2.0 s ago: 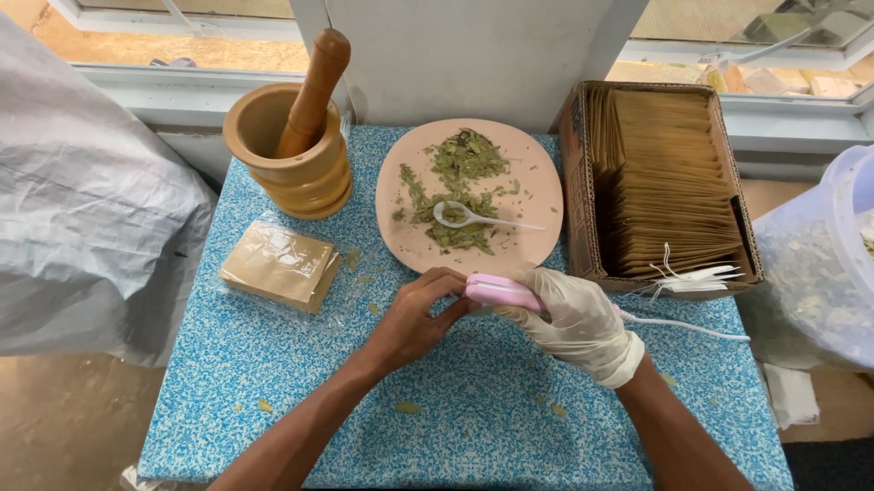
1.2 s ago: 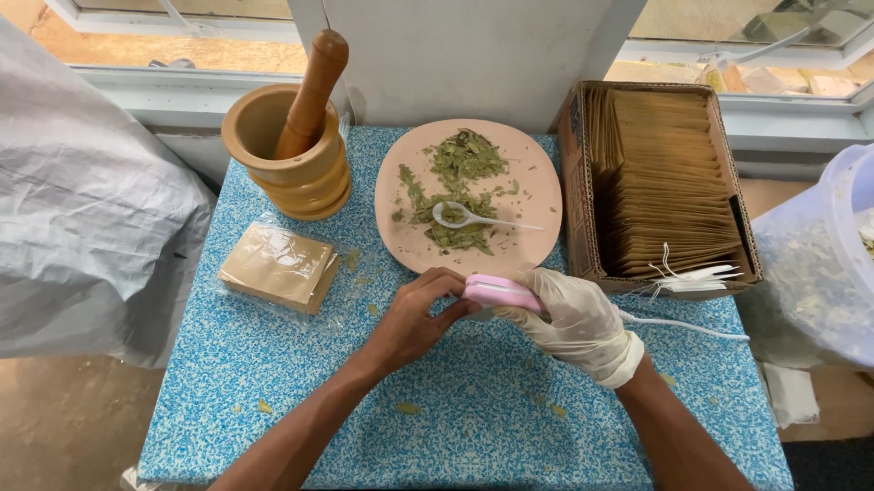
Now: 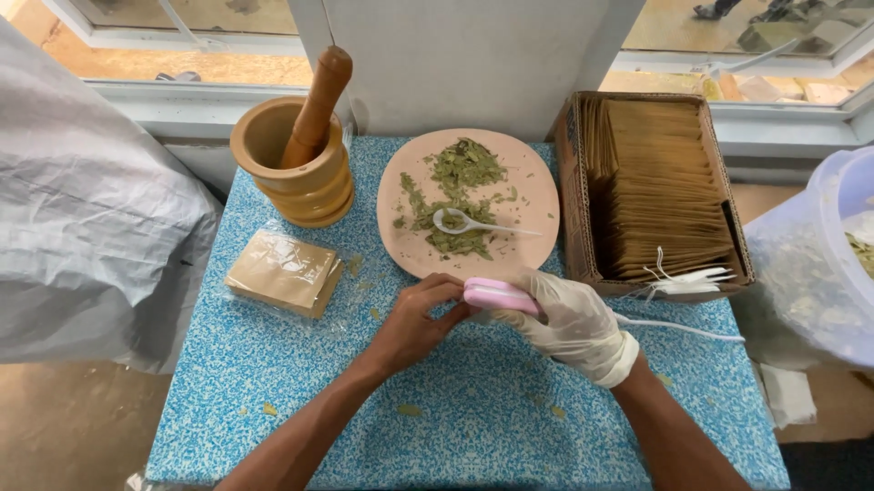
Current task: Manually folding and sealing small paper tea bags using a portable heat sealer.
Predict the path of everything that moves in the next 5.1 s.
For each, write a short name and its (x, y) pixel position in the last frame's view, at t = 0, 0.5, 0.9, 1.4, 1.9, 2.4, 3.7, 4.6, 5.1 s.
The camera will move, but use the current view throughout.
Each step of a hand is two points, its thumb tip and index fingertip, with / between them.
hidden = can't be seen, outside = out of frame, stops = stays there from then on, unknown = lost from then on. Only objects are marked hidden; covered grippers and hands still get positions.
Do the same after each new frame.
pink heat sealer: (526, 301) (616, 324) (678, 363) (699, 374) (693, 371) (700, 369) stops
small white tea bag: (478, 314) (482, 297) (482, 296) (483, 296) (483, 298) (481, 292) (472, 294) (395, 256) (397, 262)
left hand: (471, 308)/(474, 305) (468, 309)/(470, 298) (468, 306)/(469, 295) (467, 307)/(469, 299) (470, 307)/(469, 300) (473, 304)/(469, 306) (472, 306)/(466, 303) (397, 268)/(391, 270) (401, 277)/(390, 258)
right hand: (494, 315)/(503, 284) (585, 328)/(593, 280) (646, 370)/(656, 313) (664, 363)/(628, 338) (649, 379)/(679, 312) (498, 316)/(512, 258) (474, 309)/(496, 309) (437, 258)/(433, 243) (402, 289)/(412, 264)

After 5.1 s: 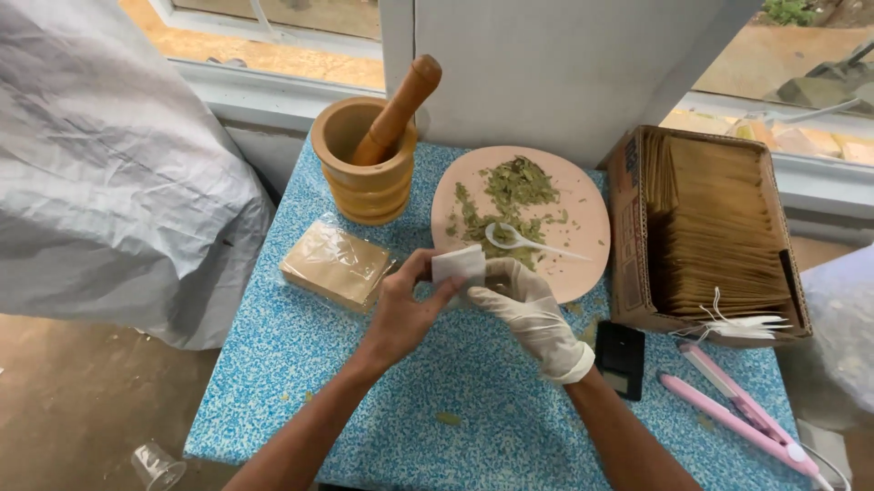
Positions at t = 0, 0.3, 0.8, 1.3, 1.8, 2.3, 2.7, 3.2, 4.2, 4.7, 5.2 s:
small white tea bag: (459, 267) (485, 277) (443, 247) (396, 226) (389, 220) (384, 220) (389, 220) (455, 255) (477, 270) (477, 284) (487, 297)
brown paper pouch: hidden hidden hidden hidden hidden (391, 270) (399, 276) (513, 286) (523, 309) (524, 319) (497, 344)
left hand: (464, 282)/(454, 263) (479, 283)/(494, 268) (449, 263)/(457, 257) (403, 232)/(403, 227) (396, 224)/(394, 222) (391, 222)/(391, 220) (394, 225)/(394, 221) (459, 271)/(460, 275) (484, 288)/(480, 285) (485, 297)/(479, 294) (498, 313)/(497, 308)
right hand: (459, 294)/(469, 271) (484, 282)/(494, 277) (490, 273)/(502, 259) (397, 298)/(388, 289) (386, 282)/(401, 300) (391, 276)/(404, 301) (413, 287)/(406, 286) (564, 282)/(563, 275) (572, 287)/(571, 285) (567, 280)/(564, 275) (528, 319)/(528, 314)

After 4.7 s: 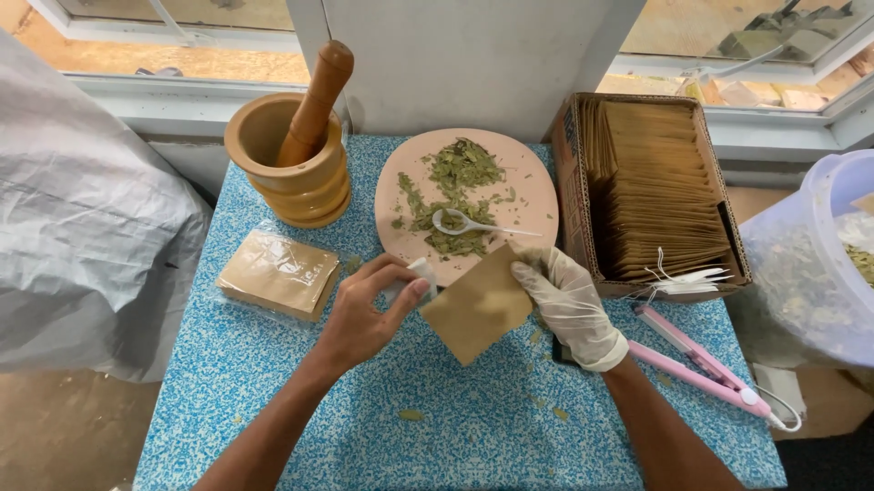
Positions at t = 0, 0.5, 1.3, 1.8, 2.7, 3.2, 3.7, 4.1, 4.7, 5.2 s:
small white tea bag: (419, 276) (433, 287) (462, 272) (459, 278) (461, 280) (459, 277) (464, 280) (463, 284) (466, 285) (448, 272)
brown paper pouch: (477, 304) (449, 333) (483, 320) (476, 326) (470, 324) (466, 322) (464, 322) (468, 325) (472, 329) (493, 310)
left hand: (427, 288)/(424, 285) (445, 302)/(445, 297) (474, 289)/(471, 287) (468, 293)/(462, 294) (466, 295)/(462, 294) (464, 294)/(460, 290) (467, 296)/(463, 294) (465, 304)/(464, 299) (468, 307)/(468, 301) (441, 272)/(447, 280)
right hand: (513, 259)/(511, 253) (479, 303)/(479, 299) (492, 280)/(494, 278) (485, 288)/(486, 287) (477, 292)/(477, 290) (476, 297)/(473, 283) (486, 292)/(481, 284) (476, 295)/(475, 290) (470, 298)/(466, 303) (519, 291)/(507, 286)

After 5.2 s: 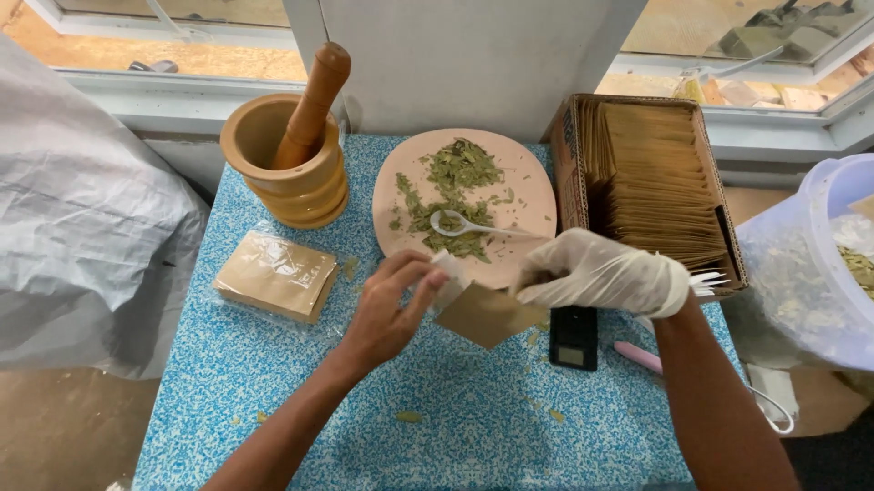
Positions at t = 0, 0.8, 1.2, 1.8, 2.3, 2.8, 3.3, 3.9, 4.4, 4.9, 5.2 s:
small white tea bag: (447, 274) (445, 276) (441, 289) (435, 308) (439, 282) (430, 223) (465, 246) (465, 250) stops
brown paper pouch: (492, 312) (449, 260) (459, 243) (444, 249) (462, 239) (449, 285) (424, 292) stops
left hand: (439, 275)/(445, 282) (466, 292)/(452, 287) (463, 289)/(459, 290) (458, 290)/(455, 295) (450, 284)/(446, 285) (483, 332)/(446, 238) (469, 308)/(458, 258) (458, 306)/(464, 257) (451, 305)/(465, 259) (452, 305)/(462, 262) (456, 310)/(460, 264)
right hand: (518, 295)/(506, 288) (469, 288)/(462, 281) (479, 287)/(472, 277) (471, 287)/(463, 281) (472, 289)/(481, 259) (464, 290)/(467, 281) (452, 293)/(459, 279) (447, 298)/(454, 288) (450, 302)/(449, 284) (451, 308)/(452, 278) (459, 317)/(456, 286)

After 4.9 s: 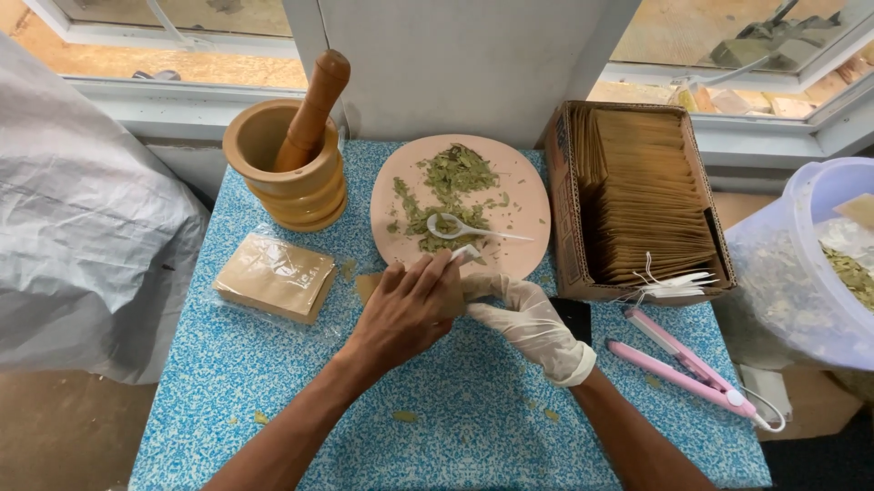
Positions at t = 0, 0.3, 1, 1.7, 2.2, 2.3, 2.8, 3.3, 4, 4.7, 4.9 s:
brown paper pouch: (418, 291) (417, 293) (423, 289) (429, 298) (431, 301) (432, 300) (440, 295) stops
left hand: (449, 306)/(458, 263) (453, 311)/(457, 266) (454, 312)/(455, 255) (455, 318)/(459, 258) (460, 321)/(468, 261) (464, 321)/(469, 265) (444, 311)/(457, 260) (442, 318)/(461, 262) (446, 314)/(462, 261) (445, 307)/(455, 252) (444, 307)/(457, 255)
right hand: (448, 308)/(449, 279) (456, 317)/(453, 287) (451, 325)/(447, 291) (467, 279)/(452, 280) (485, 274)/(461, 297) (487, 274)/(452, 295) (495, 253)/(471, 280) (490, 278)/(480, 294) (468, 288)/(459, 303) (489, 284)/(486, 295) (485, 283)/(479, 294)

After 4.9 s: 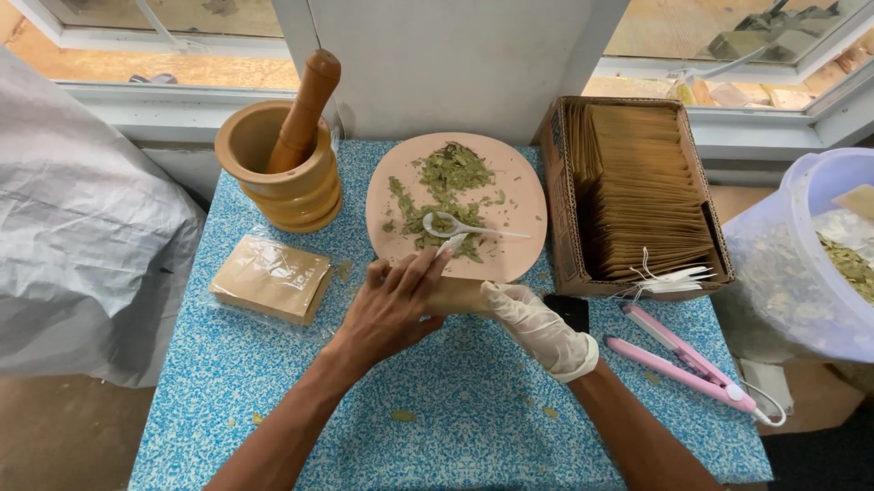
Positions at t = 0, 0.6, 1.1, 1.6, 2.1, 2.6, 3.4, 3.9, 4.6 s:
small white tea bag: (452, 245) (460, 251) (454, 245) (457, 247) (475, 258) (475, 265) (460, 247) (469, 260) (477, 280)
brown paper pouch: (441, 295) (445, 299) (445, 294) (445, 296) (443, 309) (440, 310) (441, 304) (435, 307) (442, 323)
left hand: (441, 307)/(452, 255) (447, 312)/(457, 259) (444, 303)/(451, 256) (447, 306)/(453, 256) (478, 336)/(472, 276) (479, 330)/(475, 279) (473, 343)/(462, 259) (478, 336)/(467, 267) (483, 361)/(482, 287)
right hand: (482, 282)/(476, 293) (462, 278)/(441, 292) (448, 295)/(436, 284) (447, 290)/(447, 289) (442, 330)/(440, 297) (448, 337)/(446, 299) (456, 325)/(450, 285) (449, 332)/(435, 289) (467, 281)/(470, 252)

